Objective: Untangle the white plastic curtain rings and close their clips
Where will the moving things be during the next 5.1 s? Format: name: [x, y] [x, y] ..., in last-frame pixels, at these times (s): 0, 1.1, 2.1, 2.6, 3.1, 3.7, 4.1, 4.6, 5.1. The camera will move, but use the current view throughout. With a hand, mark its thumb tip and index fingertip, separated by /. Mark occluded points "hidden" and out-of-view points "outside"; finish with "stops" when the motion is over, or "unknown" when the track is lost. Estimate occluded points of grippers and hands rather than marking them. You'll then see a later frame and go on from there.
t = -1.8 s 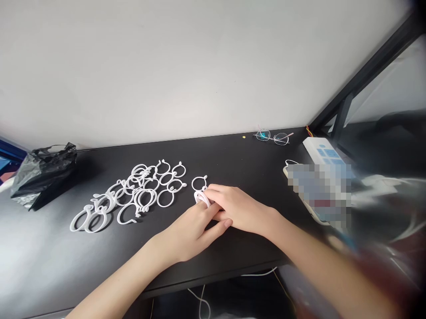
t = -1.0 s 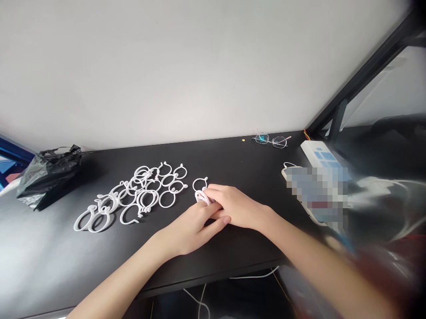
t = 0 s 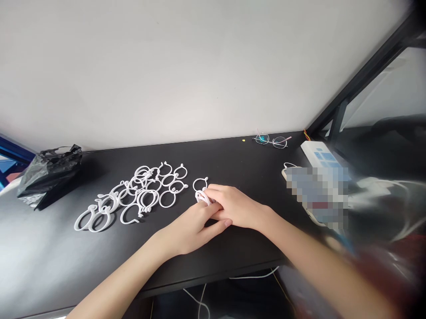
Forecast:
left hand: [229, 220]/[224, 224] [229, 220]/[223, 224] [229, 219]/[221, 225] [229, 220]/[223, 225] [229, 221]/[224, 224] [225, 228]/[222, 221] [223, 225]/[221, 219] stops
right hand: [213, 211]/[218, 207] [213, 210]/[218, 208] [214, 211]/[219, 207] [214, 210]/[217, 207] [213, 209]/[217, 209] [214, 208]/[208, 210] stops

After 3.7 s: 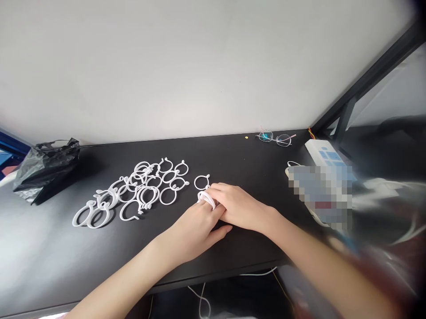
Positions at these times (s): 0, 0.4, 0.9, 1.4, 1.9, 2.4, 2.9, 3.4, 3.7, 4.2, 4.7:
left hand: [227, 227]/[224, 220] [225, 224]/[223, 218] [225, 224]/[223, 218] [225, 224]/[223, 219] [222, 225]/[219, 222] [222, 223]/[221, 215] [219, 215]/[221, 216] [218, 215]/[220, 217] [219, 216]/[220, 216] [219, 219]/[220, 215] [220, 221]/[219, 218]
right hand: [216, 207]/[210, 209] [215, 207]/[207, 207] [215, 207]/[208, 207] [216, 206]/[207, 206] [219, 206]/[209, 208] [216, 205]/[210, 209] [216, 205]/[209, 206] [216, 206]/[208, 204] [215, 206]/[199, 190] [215, 205]/[202, 199] [217, 206]/[205, 204]

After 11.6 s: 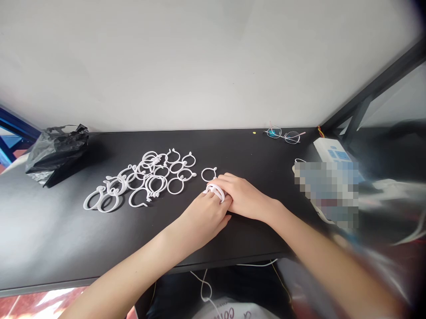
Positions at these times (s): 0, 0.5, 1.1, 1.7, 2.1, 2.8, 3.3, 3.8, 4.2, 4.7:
left hand: [227, 214]/[227, 206] [227, 213]/[227, 206] [226, 213]/[227, 206] [227, 214]/[227, 205] [226, 214]/[225, 207] [227, 214]/[227, 205] [227, 214]/[227, 205] [227, 214]/[226, 207] [225, 206]/[225, 209] [226, 200]/[231, 201]
right hand: [220, 198]/[211, 196] [221, 198]/[213, 197] [221, 198]/[213, 197] [221, 198]/[212, 197] [222, 198]/[211, 195] [221, 198]/[211, 196] [221, 198]/[211, 196] [221, 199]/[211, 196] [223, 199]/[219, 198] [220, 197]/[206, 180]

